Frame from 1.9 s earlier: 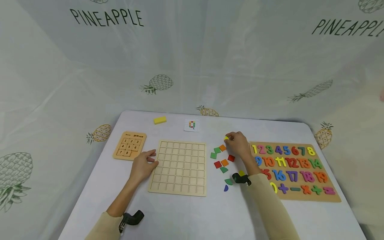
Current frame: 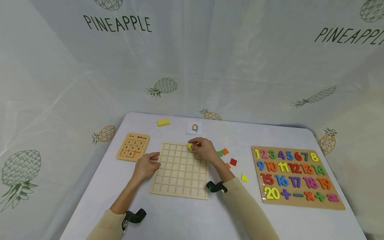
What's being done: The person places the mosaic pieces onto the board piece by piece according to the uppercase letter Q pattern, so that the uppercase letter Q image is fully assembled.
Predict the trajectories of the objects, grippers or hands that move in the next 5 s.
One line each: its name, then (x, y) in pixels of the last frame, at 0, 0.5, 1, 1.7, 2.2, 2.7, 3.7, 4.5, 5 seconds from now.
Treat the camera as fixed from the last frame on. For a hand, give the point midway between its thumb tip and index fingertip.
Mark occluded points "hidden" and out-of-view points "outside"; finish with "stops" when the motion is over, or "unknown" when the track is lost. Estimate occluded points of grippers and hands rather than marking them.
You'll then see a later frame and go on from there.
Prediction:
yellow quarter-circle tile: (190, 146) (178, 153) stops
red square tile: (233, 162) (233, 162) (233, 162) (233, 162) (233, 162) (233, 161) (227, 157) (193, 155) (185, 153)
right hand: (190, 146) (176, 153) (176, 154) (188, 151) (227, 155) (234, 163) (228, 156) (195, 155) (186, 153)

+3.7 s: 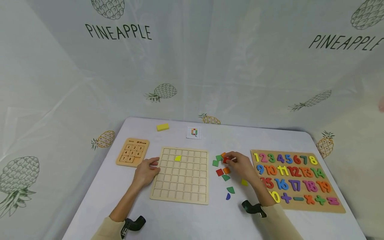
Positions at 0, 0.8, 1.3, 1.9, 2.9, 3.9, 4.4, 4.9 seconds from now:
red square tile: (226, 161) (193, 159) (185, 158) stops
yellow quarter-circle tile: (244, 183) (244, 183) (244, 183) (244, 183) (244, 183) (244, 181) (240, 179) (212, 176)
right hand: (228, 160) (195, 159) (185, 158) (185, 159) (197, 159) (244, 183) (242, 181) (213, 178)

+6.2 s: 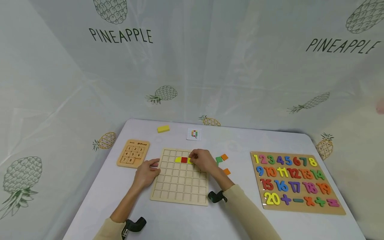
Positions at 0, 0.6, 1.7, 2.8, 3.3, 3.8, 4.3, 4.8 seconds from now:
green square tile: (215, 164) (215, 164) (215, 164) (197, 165) (190, 168) (189, 171) (189, 168) (190, 167)
right hand: (190, 161) (189, 161) (215, 166) (198, 165) (190, 169) stops

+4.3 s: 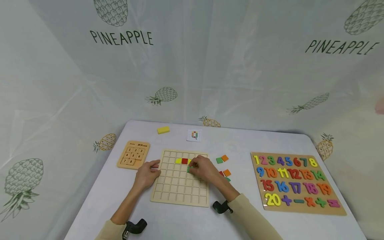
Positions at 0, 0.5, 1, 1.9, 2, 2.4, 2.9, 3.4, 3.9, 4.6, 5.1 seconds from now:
green square tile: (220, 160) (220, 160) (219, 160) (219, 160) (218, 160) (209, 165) (191, 175) stops
right hand: (190, 170) (190, 170) (199, 164) (220, 162) (219, 162) (211, 166) (192, 176) (189, 177) (189, 177) (190, 175) (220, 155)

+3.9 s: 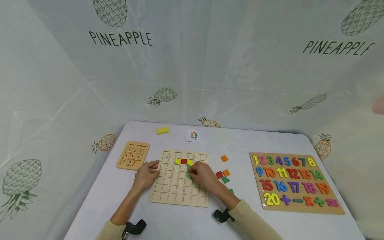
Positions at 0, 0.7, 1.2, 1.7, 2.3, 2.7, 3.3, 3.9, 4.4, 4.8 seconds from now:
orange square tile: (224, 159) (224, 159) (224, 158) (223, 158) (221, 157) (209, 159) (183, 164) (176, 167) stops
right hand: (188, 177) (190, 175) (219, 156) (225, 160) (222, 158) (210, 159) (183, 165) (176, 168) stops

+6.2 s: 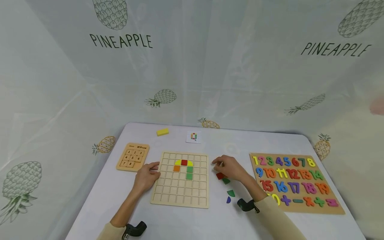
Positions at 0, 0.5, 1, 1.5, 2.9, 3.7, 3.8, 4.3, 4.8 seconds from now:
orange square tile: (226, 174) (226, 174) (226, 172) (205, 169) (175, 176) stops
right hand: (215, 169) (228, 175) (227, 174) (207, 171) (176, 177) (175, 177) (174, 177) (192, 172) (227, 183)

